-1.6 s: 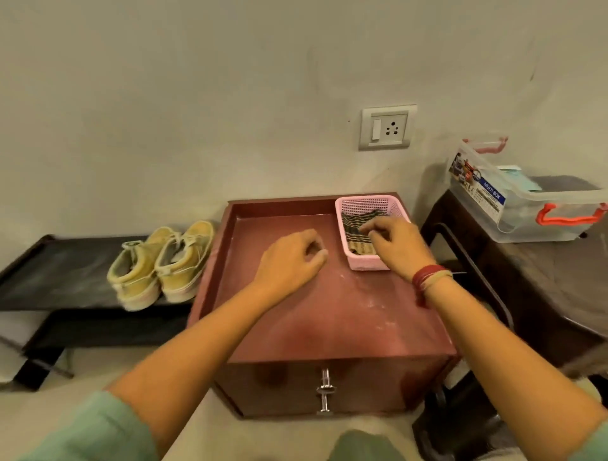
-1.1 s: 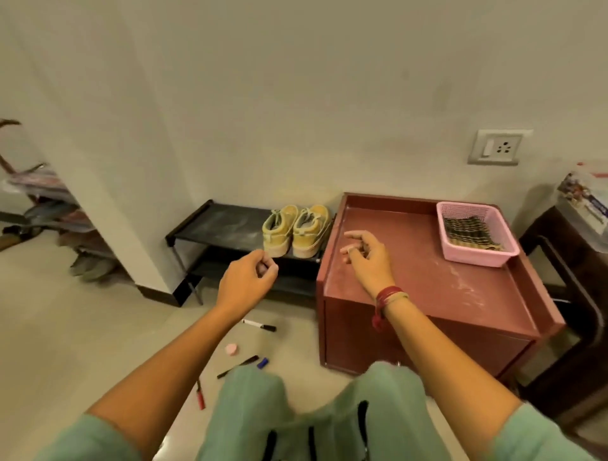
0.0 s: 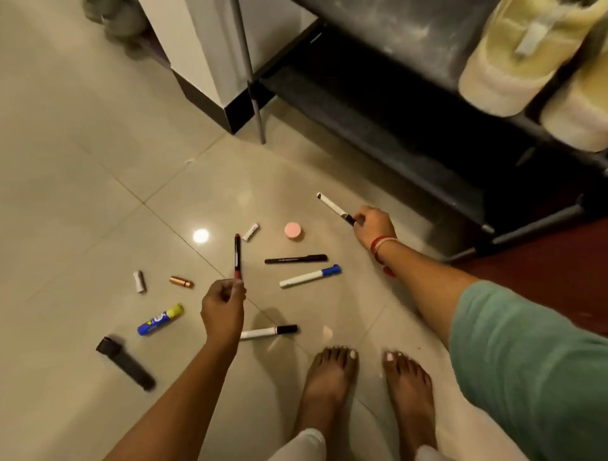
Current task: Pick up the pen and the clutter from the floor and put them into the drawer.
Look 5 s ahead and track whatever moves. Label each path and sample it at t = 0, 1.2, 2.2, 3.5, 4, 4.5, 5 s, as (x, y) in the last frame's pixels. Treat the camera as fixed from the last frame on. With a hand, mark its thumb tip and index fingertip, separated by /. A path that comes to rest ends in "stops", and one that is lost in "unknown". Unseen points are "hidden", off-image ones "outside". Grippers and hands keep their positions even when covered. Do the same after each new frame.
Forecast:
white marker with black cap: (335, 208) (221, 300) (181, 326) (204, 324) hidden hidden hidden
white marker with blue cap: (311, 277) (302, 278) (203, 334) (203, 333) (209, 330) (201, 336) (197, 322)
white marker with black cap and red band: (269, 332) (269, 332) (259, 333) (216, 322) (215, 323) (213, 329) (204, 315)
thin black pen: (296, 259) (296, 259) (296, 259) (216, 292) (209, 311) (212, 323) (208, 311)
left hand: (238, 284)/(242, 285) (214, 280)/(218, 277) (204, 315)/(196, 311) (208, 307)/(207, 295) (199, 306)/(210, 305) (203, 309)/(202, 308) (203, 286)/(200, 296)
right hand: (358, 222)/(355, 220) (323, 269)/(315, 261) (279, 324)/(281, 319) (229, 302)/(231, 299) (220, 306)/(221, 306) (225, 293)/(230, 292) (230, 290)/(234, 279)

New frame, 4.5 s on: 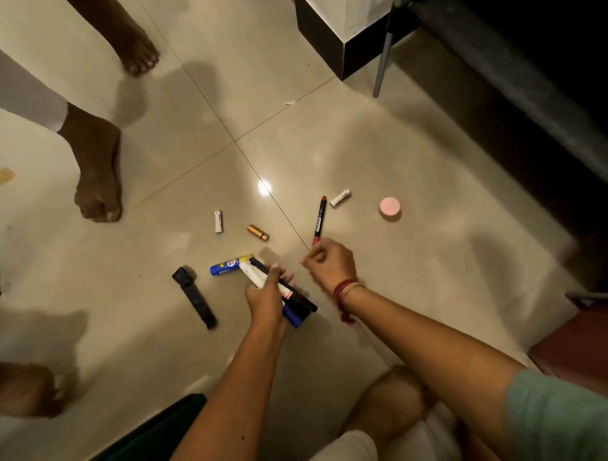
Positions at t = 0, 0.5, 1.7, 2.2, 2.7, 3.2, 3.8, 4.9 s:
white marker with blue cap: (271, 295) (272, 280) hidden hidden hidden hidden hidden hidden
white marker with black cap and red band: (283, 291) (280, 275) hidden hidden hidden hidden hidden hidden
thin black pen: (283, 284) (285, 271) hidden hidden hidden hidden hidden hidden
left hand: (278, 267)/(277, 266) (285, 244)/(279, 253) unknown
right hand: (304, 257)/(309, 257) (314, 257)/(321, 246) unknown

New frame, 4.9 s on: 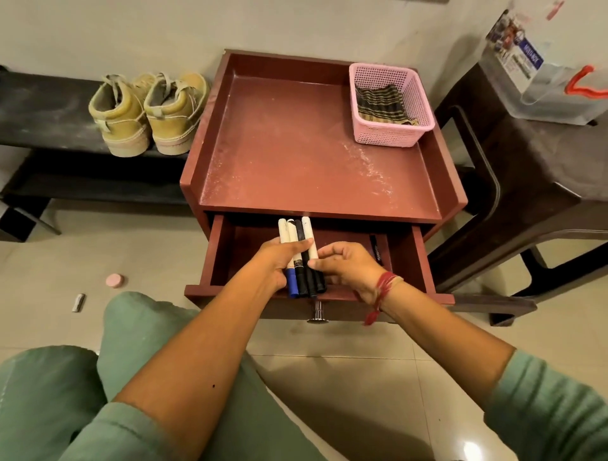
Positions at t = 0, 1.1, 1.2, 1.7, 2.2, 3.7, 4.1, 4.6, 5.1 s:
white marker with black cap: (296, 257) (304, 254) (306, 255) (303, 254) (311, 253) (362, 245) (362, 245) (362, 245) hidden
white marker with blue cap: (288, 258) (293, 255) (294, 256) (293, 255) (298, 252) (316, 252) (356, 256) (361, 258) (366, 281)
white marker with black cap and red band: (313, 255) (368, 239) (368, 239) (368, 239) (368, 239) (368, 239) (368, 239) (368, 239) hidden
left hand: (314, 246)/(308, 241) (316, 244)/(315, 242) (317, 244)/(316, 243) (297, 238)/(307, 239) (309, 239)/(311, 238) (319, 242)/(318, 239) (306, 225)/(305, 235) (302, 223)/(303, 229) (243, 222)/(248, 216)
right hand: (308, 266)/(310, 261) (309, 260)/(314, 258) (313, 263)/(315, 258) (362, 261)/(370, 239) (347, 240)/(353, 244) (315, 263)/(316, 260) (350, 264)/(367, 253) (355, 273)/(370, 255) (347, 221)/(354, 232)

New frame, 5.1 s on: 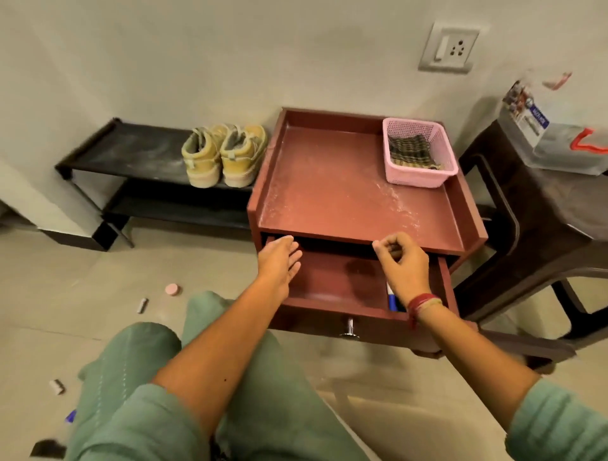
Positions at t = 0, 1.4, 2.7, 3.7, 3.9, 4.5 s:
small round pink container: (172, 289) (164, 286) (98, 380) (57, 422) (64, 429) (65, 433)
white battery: (142, 305) (142, 305) (106, 331) (63, 424) (68, 433) (69, 436)
white battery: (57, 386) (57, 386) (57, 386) (57, 386) (57, 386) (46, 400)
copper battery: hidden (89, 365) (89, 365) (52, 415) (55, 423) (63, 446)
left hand: (291, 240)/(294, 237) (95, 359)/(99, 357) (77, 380)/(94, 373) (20, 431)/(43, 418) (45, 434)/(56, 426) (55, 426)/(59, 422)
right hand: (376, 244)/(382, 253) (171, 296)/(164, 287) (111, 331)/(110, 329) (60, 414)/(60, 408) (64, 427)/(66, 429) (53, 392)/(51, 391)

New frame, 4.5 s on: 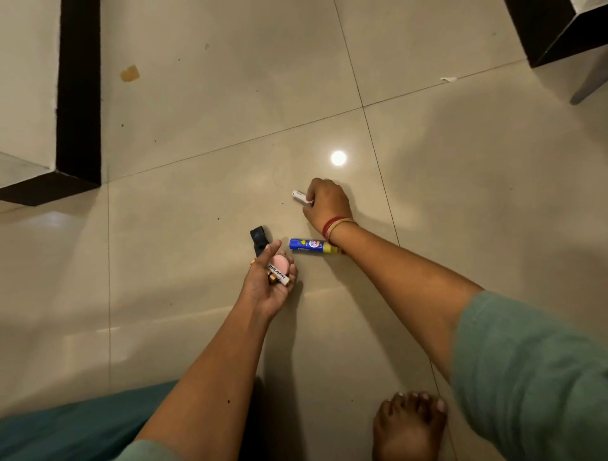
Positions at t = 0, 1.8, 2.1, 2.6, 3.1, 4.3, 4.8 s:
white battery: (301, 198) (224, 281) (233, 283) (367, 212) hidden hidden hidden
copper battery: (269, 275) hidden hidden (353, 179) hidden hidden hidden
blue and yellow glue stick: (313, 246) (225, 264) (237, 266) (394, 184) hidden hidden hidden
black wristwatch: (259, 240) (263, 263) (267, 247) (522, 175) hidden hidden hidden
left hand: (282, 246)/(287, 246) (233, 251)/(233, 254) (248, 258)/(245, 261) (419, 176)/(412, 177) unknown
right hand: (311, 202)/(310, 197) (257, 267)/(278, 245) (284, 254)/(284, 246) (493, 195)/(506, 207) unknown

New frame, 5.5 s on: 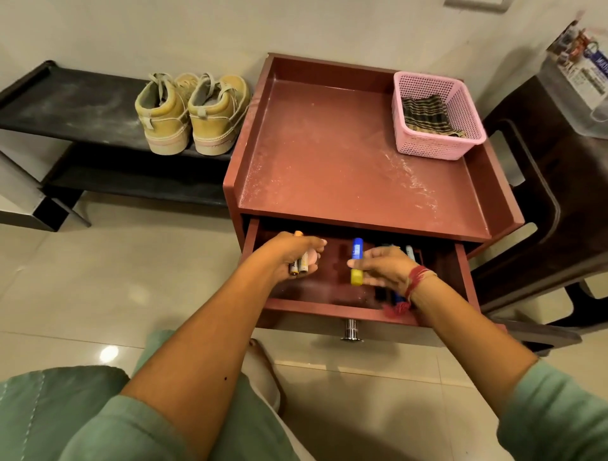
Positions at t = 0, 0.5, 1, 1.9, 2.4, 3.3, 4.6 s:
small round pink container: (312, 257) (318, 256) (328, 262) (357, 259) hidden hidden hidden
white battery: (303, 263) (310, 264) (319, 270) (323, 262) (332, 263) (342, 258) hidden
copper battery: (296, 252) (300, 255) (306, 258) (313, 252) (321, 252) (315, 245) (340, 251)
blue and yellow glue stick: (357, 261) (369, 265) (370, 270) (372, 279) hidden hidden hidden
left hand: (326, 244)/(323, 251) (317, 256)/(323, 253) (337, 254)/(325, 253) (319, 256)/(331, 247) (326, 260)/(336, 251) (316, 249)/(323, 238) (296, 240)/(307, 241)
right hand: (348, 266)/(355, 260) (357, 260)/(378, 262) (326, 278)/(319, 249) (354, 265)/(362, 256) (328, 275)/(329, 262) (336, 279)/(339, 259) (340, 258)/(338, 250)

